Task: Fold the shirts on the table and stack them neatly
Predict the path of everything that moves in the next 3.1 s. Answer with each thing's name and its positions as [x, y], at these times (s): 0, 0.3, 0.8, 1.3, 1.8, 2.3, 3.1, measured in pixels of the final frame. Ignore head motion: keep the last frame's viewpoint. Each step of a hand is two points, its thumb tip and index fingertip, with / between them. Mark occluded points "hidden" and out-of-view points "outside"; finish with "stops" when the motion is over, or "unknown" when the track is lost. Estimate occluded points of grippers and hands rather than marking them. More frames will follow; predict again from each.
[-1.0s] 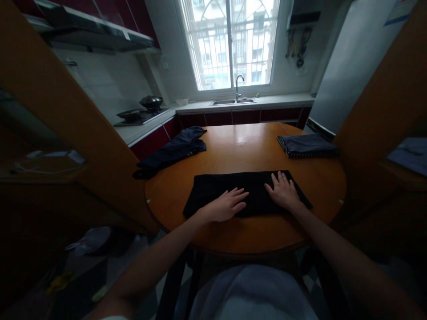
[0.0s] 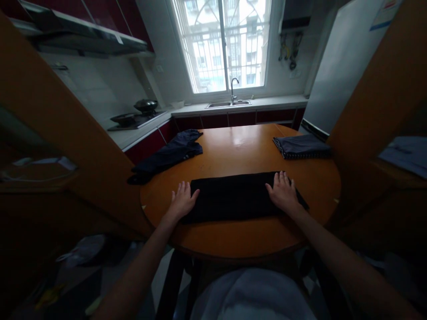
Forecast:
left hand: [197, 189]/[189, 182] [234, 186]/[235, 175] [206, 187]/[200, 179] [199, 188]/[195, 181] [244, 180]/[239, 168] [261, 196]/[259, 181] [271, 230]/[286, 209]
right hand: [267, 183]/[277, 174] [237, 187]/[235, 175] [265, 182]/[272, 172] [268, 182]/[274, 172] [268, 181]/[273, 172] [278, 177]/[279, 170] [289, 181]/[290, 181]

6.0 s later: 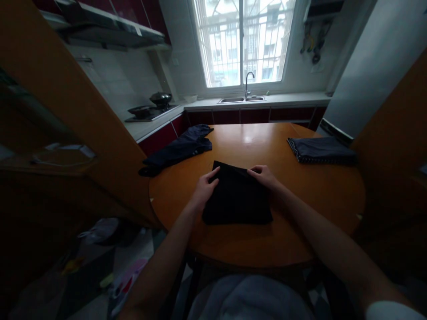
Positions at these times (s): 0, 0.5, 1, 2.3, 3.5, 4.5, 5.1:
left hand: [221, 179]/[220, 167] [219, 195]/[218, 173] [215, 204]/[213, 180] [233, 187]/[231, 174] [225, 181]/[228, 174] [241, 183]/[243, 172] [236, 176]/[237, 175]
right hand: [248, 171]/[248, 174] [245, 174]/[247, 175] [246, 173]/[247, 174] [245, 173]/[247, 174] [196, 259]/[192, 240] [264, 166]/[260, 165] [253, 184]/[259, 189]

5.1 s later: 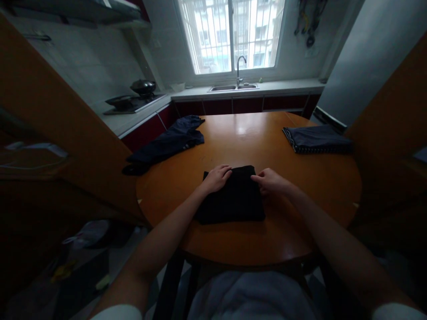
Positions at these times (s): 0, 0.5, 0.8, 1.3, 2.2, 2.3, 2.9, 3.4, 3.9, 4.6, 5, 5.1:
black folded garment: [232, 196] [233, 195] [234, 199] [233, 200] [233, 196] [233, 197] [245, 189] [250, 185] [283, 158] [352, 104] [328, 121] [318, 133]
left hand: [231, 171]/[233, 169] [230, 168]/[232, 169] [238, 177]/[241, 166] [241, 182]/[245, 168] [239, 175]/[241, 165] [238, 174]/[240, 165] [227, 171]/[225, 168] [228, 173]/[224, 167] [256, 147]/[254, 149] [328, 96]/[318, 105] [311, 107]/[305, 112] [305, 116]/[299, 120]
right hand: [250, 178]/[256, 184] [249, 175]/[250, 175] [242, 177]/[241, 165] [249, 169]/[246, 161] [244, 173]/[248, 168] [243, 173]/[248, 167] [253, 170]/[253, 168] [259, 168]/[258, 162] [310, 155]/[315, 150] [382, 99]/[394, 89] [338, 105]/[343, 108] [325, 115]/[331, 119]

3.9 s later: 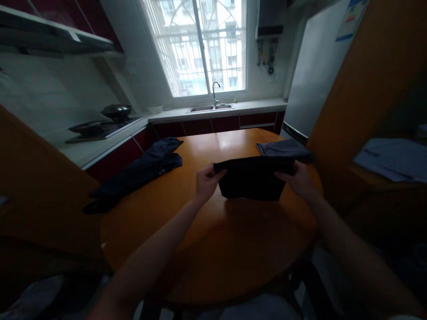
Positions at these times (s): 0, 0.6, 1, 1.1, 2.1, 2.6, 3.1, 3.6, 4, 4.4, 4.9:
black folded garment: [252, 179] [300, 126] [290, 137] [286, 146] [282, 150] stops
navy button-up shirt: [143, 166] [143, 166] [143, 166] [143, 166] [143, 166] [143, 166] [143, 166] [143, 166] [143, 166] [153, 168] [153, 167]
left hand: [226, 171]/[225, 173] [280, 122]/[275, 129] [275, 127]/[271, 131] [272, 134]/[268, 138] [273, 145]/[268, 141] [233, 154]/[235, 151] [215, 191]/[216, 183] [219, 194]/[221, 186] [213, 194]/[218, 189] [131, 190]/[125, 186] [133, 188]/[123, 187]
right hand: [274, 173]/[278, 167] [320, 122]/[327, 114] [295, 124]/[299, 126] [288, 132]/[293, 135] [285, 138]/[290, 135] [237, 175]/[238, 168] [224, 187]/[226, 180] [227, 190]/[226, 183] stops

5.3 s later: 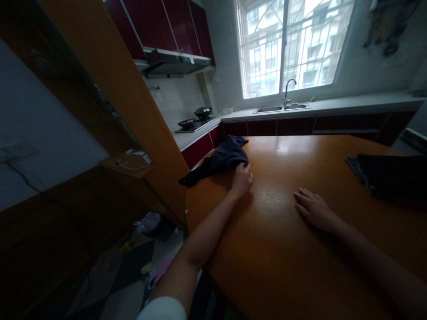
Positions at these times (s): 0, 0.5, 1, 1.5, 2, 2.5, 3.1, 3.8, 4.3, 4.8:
navy button-up shirt: [226, 156] [241, 158] [243, 157] [261, 157] [285, 157] [287, 165] [285, 180] stops
left hand: [251, 174]/[250, 165] [240, 174]/[238, 168] [236, 159]/[232, 154] unknown
right hand: [296, 204]/[293, 195] [296, 204]/[294, 194] [296, 204]/[292, 195] [302, 195]/[294, 192] [310, 191]/[305, 183] [311, 197]/[302, 187] [296, 209]/[295, 209] [301, 196]/[297, 197] stops

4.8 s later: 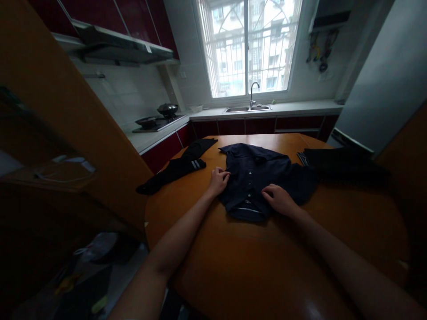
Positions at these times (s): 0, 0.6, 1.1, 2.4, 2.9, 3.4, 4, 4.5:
navy button-up shirt: [252, 179] [251, 178] [249, 179] [249, 197] [250, 196] [250, 196] [250, 200] [246, 205]
left hand: [228, 175]/[230, 174] [226, 173]/[229, 169] [221, 175]/[224, 170] [228, 183]/[228, 175] [225, 180]/[228, 174] [203, 207]/[206, 202] [188, 213]/[192, 217] [197, 174]/[198, 173]
right hand: [263, 193]/[261, 195] [263, 193]/[261, 195] [268, 189]/[264, 190] [269, 200]/[268, 204] [281, 186]/[291, 178] [311, 215]/[306, 211] [329, 227]/[328, 234] [274, 182]/[273, 181]

